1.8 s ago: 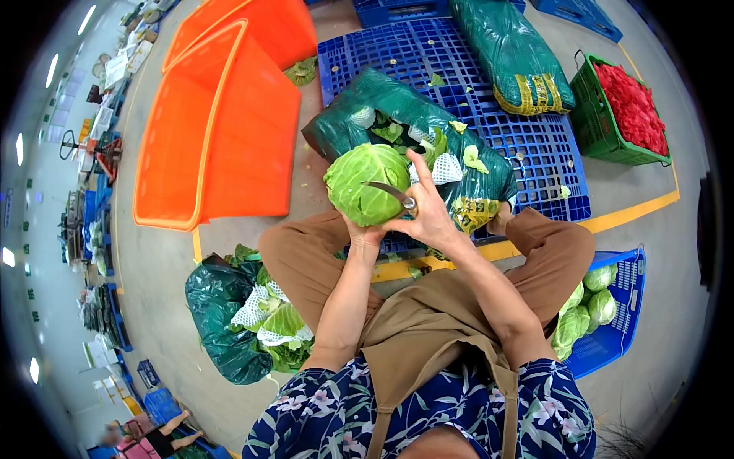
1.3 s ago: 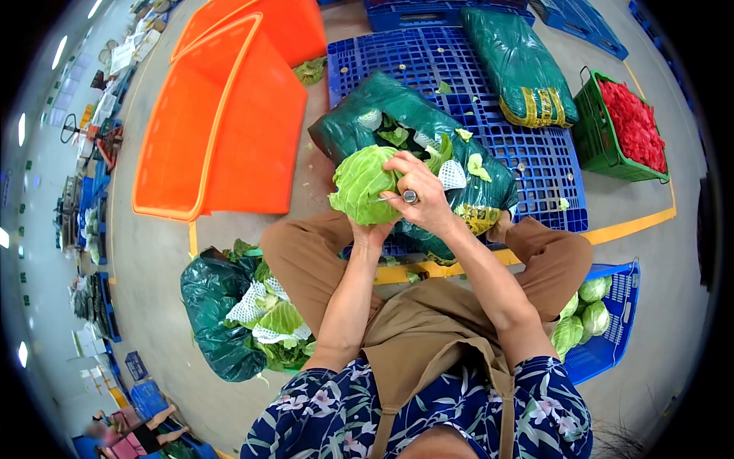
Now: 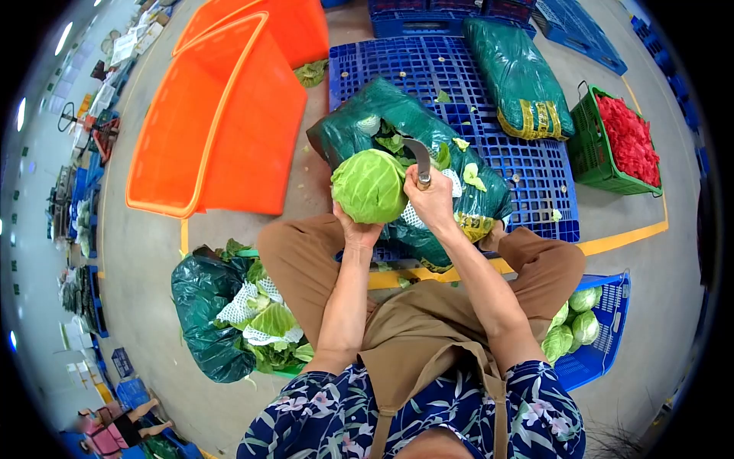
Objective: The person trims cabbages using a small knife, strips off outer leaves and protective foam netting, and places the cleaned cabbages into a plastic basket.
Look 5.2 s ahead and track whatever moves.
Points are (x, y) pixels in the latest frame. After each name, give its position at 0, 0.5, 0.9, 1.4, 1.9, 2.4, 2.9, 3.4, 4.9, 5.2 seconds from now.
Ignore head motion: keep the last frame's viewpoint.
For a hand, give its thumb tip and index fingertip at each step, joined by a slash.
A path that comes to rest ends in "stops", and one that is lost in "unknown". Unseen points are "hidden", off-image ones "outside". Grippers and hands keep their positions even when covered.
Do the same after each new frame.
small curved knife: (422, 168) (412, 230) (404, 226) (437, 105) (429, 143) (441, 193) (454, 164) hidden (401, 151) (393, 168)
green cabbage: (370, 187) (378, 186) (371, 183) (405, 212) (384, 215) (403, 234) (408, 264) (586, 285) hidden hidden
large cabbage leaf: hidden hidden hidden (406, 132) (421, 160) (429, 156) stops
left hand: (330, 196)/(362, 175) (338, 197)/(370, 175) (333, 200)/(365, 175) (361, 204)/(394, 189) (347, 189)/(384, 177) (368, 210)/(409, 196) (374, 218)/(401, 200) (615, 265)/(596, 222) (362, 170)/(363, 189) (360, 166)/(368, 181)
right hand: (406, 178)/(411, 180) (390, 222)/(416, 218) (402, 205)/(415, 203) (432, 105)/(442, 104) (413, 161)/(426, 159) (426, 213)/(429, 198) (431, 184)/(441, 189) (600, 286)/(596, 262) (389, 155)/(388, 158) (382, 157)/(381, 167)

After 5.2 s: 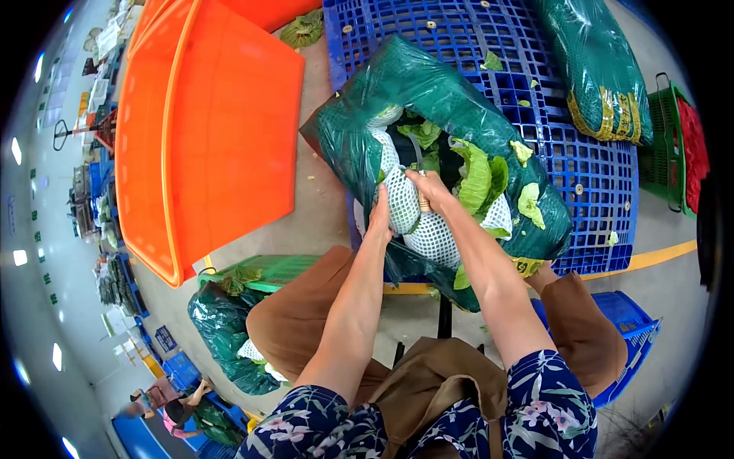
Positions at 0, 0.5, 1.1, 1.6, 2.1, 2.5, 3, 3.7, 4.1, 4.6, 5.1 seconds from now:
small curved knife: (422, 186) (392, 280) (489, 249) (497, 267) (497, 256) (479, 199) (475, 262) (479, 253) (475, 225) (497, 258) hidden
green cabbage: (400, 200) (398, 245) (448, 253) (453, 272) (448, 258) (436, 250) (436, 245) (442, 244) (417, 252) (366, 273) (621, 407)
white foam net: (400, 200) (384, 231) (438, 246) (444, 261) (450, 276) (445, 254) (452, 262) stops
left hand: (376, 184)/(389, 192) (378, 244)/(401, 223) (430, 265)/(423, 246) (448, 270)/(447, 254) (436, 246)/(430, 224) (442, 273)/(422, 223) (448, 271)/(413, 218) (457, 269)/(429, 218) (427, 269)/(410, 231) (324, 284)/(381, 257) outside/(589, 446)
right hand: (406, 172)/(405, 181) (386, 282)/(384, 257) (474, 264)/(476, 250) (475, 281)/(479, 273) (499, 268)/(502, 259) (482, 216)/(483, 206) (468, 276)/(478, 271) (476, 272)/(482, 266) (474, 245)/(479, 236) (481, 284)/(486, 261) (625, 424)/(637, 399)

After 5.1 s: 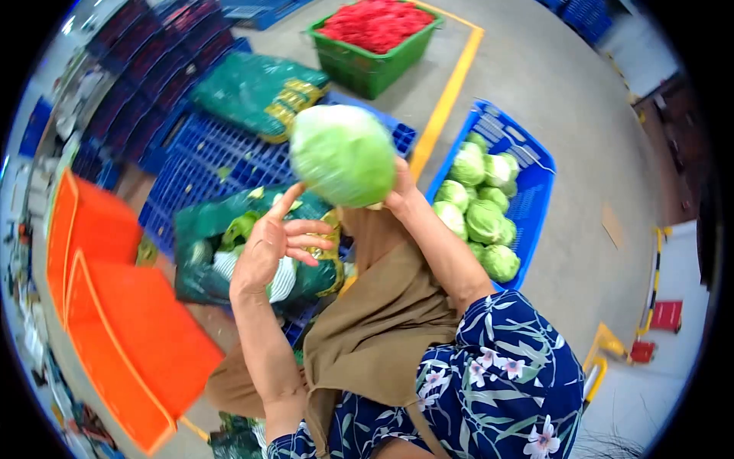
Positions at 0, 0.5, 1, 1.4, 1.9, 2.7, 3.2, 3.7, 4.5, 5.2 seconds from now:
small curved knife: hidden hidden hidden (244, 237) (209, 242) (237, 241) (237, 228) (241, 222) (226, 218) (240, 241)
green cabbage: (343, 156) (489, 207) hidden hidden hidden hidden hidden hidden hidden hidden
green cabbage: (234, 264) (234, 264) (235, 264) (230, 274) (223, 266) (230, 266) (245, 255) (264, 260) (257, 267) (259, 275)
white foam net: (273, 275) (275, 267) (276, 270) (258, 261) (252, 261) (252, 261) hidden hidden hidden hidden
white foam net: (234, 264) (234, 264) (233, 264) (226, 273) (221, 276) (235, 262) (209, 258) (225, 272) (208, 253) (208, 253)
large cabbage leaf: hidden hidden hidden hidden hidden hidden hidden (234, 240) (231, 238) (220, 239)
left hand: (267, 215)/(306, 191) (259, 263)/(263, 264) (237, 258)/(216, 257) (220, 273)/(214, 272) (242, 265)/(242, 264) (219, 285)/(228, 271) (240, 279)/(235, 270) (267, 279)/(245, 273) (270, 271)/(236, 263) (269, 278)/(237, 279)
right hand: (382, 143)/(351, 136) (508, 223)/(497, 216) (291, 157)/(286, 151) (241, 252)/(242, 245) (213, 255)/(209, 254) (236, 251)/(231, 248) (231, 240)/(226, 229) (245, 231)/(244, 228) (229, 223)/(235, 218) (248, 244)/(250, 234)

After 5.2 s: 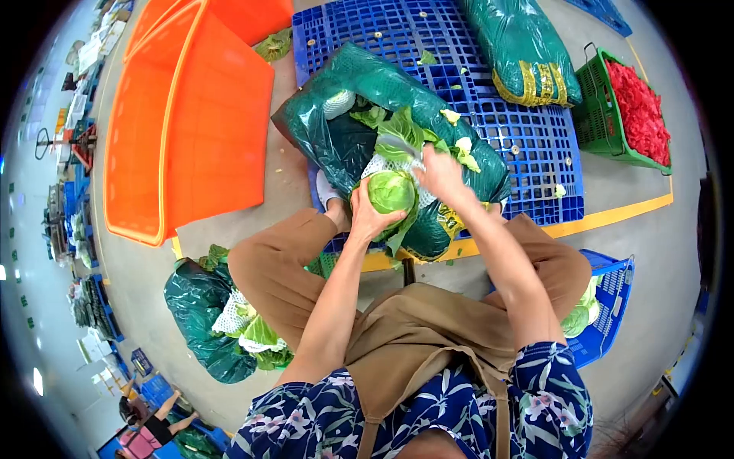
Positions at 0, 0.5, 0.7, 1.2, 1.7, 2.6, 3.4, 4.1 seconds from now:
small curved knife: (413, 155) (414, 184) (422, 193) (415, 178) (421, 141) (400, 116) (631, 280) hidden
green cabbage: (390, 194) (390, 198) (388, 198) (389, 197) (360, 191) (366, 210) (583, 273) (545, 351)
left hand: (403, 216)/(369, 178) (401, 220)/(370, 182) (399, 216)/(370, 177) (403, 219)/(374, 183) (345, 197)/(352, 187) (324, 213)/(358, 193) (579, 340)/(599, 230) (403, 185)/(402, 182)
right hand: (419, 166)/(429, 160) (423, 194)/(424, 192) (430, 204)/(432, 201) (424, 189)/(424, 186) (404, 161)/(418, 157) (394, 135)/(402, 129) (617, 300)/(609, 253) (544, 375)/(540, 360)

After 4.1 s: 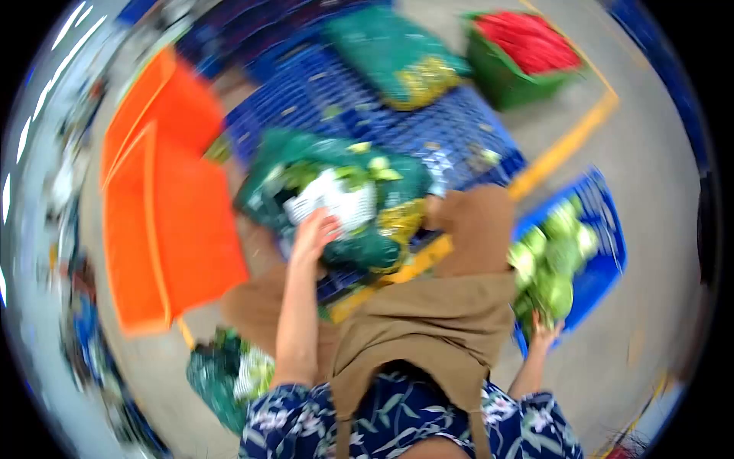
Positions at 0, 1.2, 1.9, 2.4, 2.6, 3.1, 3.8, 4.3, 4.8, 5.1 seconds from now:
small curved knife: hidden (282, 162) (297, 166) (348, 181) (345, 185) (358, 185) (372, 213) (375, 202) (362, 196) (354, 184)
green cabbage: hidden (271, 175) (270, 181) (334, 213) (331, 215) (336, 219) (344, 208) (346, 207) (339, 189) (332, 182)
white foam net: (327, 200) (354, 227) (354, 227) hidden hidden hidden hidden hidden hidden hidden
white foam net: hidden (273, 176) (265, 171) (319, 203) (315, 204) (322, 206) (318, 200) (319, 196) (315, 186) (309, 183)
left hand: (322, 210)/(326, 210) (267, 175)/(269, 179) (257, 173)/(249, 179) (323, 227)/(313, 221) (314, 224)/(311, 220) (310, 235)/(309, 231) (362, 221)/(338, 192) (361, 226)/(340, 191) (349, 208)/(335, 178) (340, 197)/(326, 172)
right hand: (563, 319)/(552, 308) (279, 173)/(280, 173) (279, 180)/(287, 163) (341, 193)/(346, 187) (340, 195)/(343, 188) (351, 188)/(352, 183) (364, 220)/(373, 215) (374, 218)/(379, 214) (364, 211)/(369, 209) (355, 199)/(360, 196)

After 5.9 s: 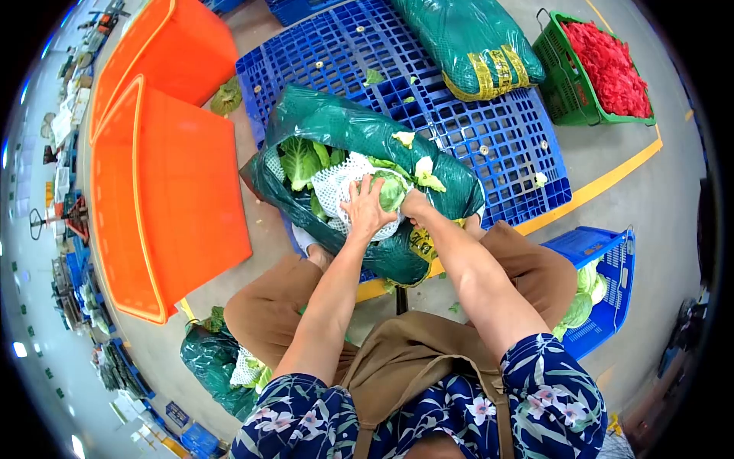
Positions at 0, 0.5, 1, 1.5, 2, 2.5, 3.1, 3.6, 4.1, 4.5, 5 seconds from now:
small curved knife: (408, 193) (401, 219) hidden hidden hidden hidden hidden (407, 170) (408, 169) (439, 183) (414, 202)
green cabbage: (384, 193) (378, 216) (360, 217) (332, 233) (324, 255) (319, 249) (342, 236) (365, 195) (359, 197) (325, 204) (298, 173)
white foam net: (344, 185) (349, 191) (336, 193) (324, 203) (310, 241) (309, 237) (335, 204) (356, 202) (343, 200) (343, 200) (326, 174)
large cabbage leaf: hidden hidden hidden hidden hidden hidden hidden (373, 192) (377, 190) (399, 178) (377, 217)
left hand: (391, 217)/(382, 183) (377, 236)/(370, 204) (362, 240)/(347, 208) (345, 244)/(319, 220) (340, 268)/(323, 234) (328, 261)/(315, 236) (339, 241)/(329, 229) (334, 197)/(324, 187) (356, 201)/(353, 192) (403, 209)/(393, 190) (303, 164)/(286, 154)
right hand: (404, 205)/(405, 209) (393, 231)/(399, 230) (389, 227)/(394, 223) (404, 231)/(407, 226) (350, 208)/(352, 192) (348, 195)/(358, 210) (369, 212)/(372, 194) (390, 178)/(396, 171) (394, 174)/(395, 170) (418, 188)/(408, 177) (407, 215)/(407, 206)

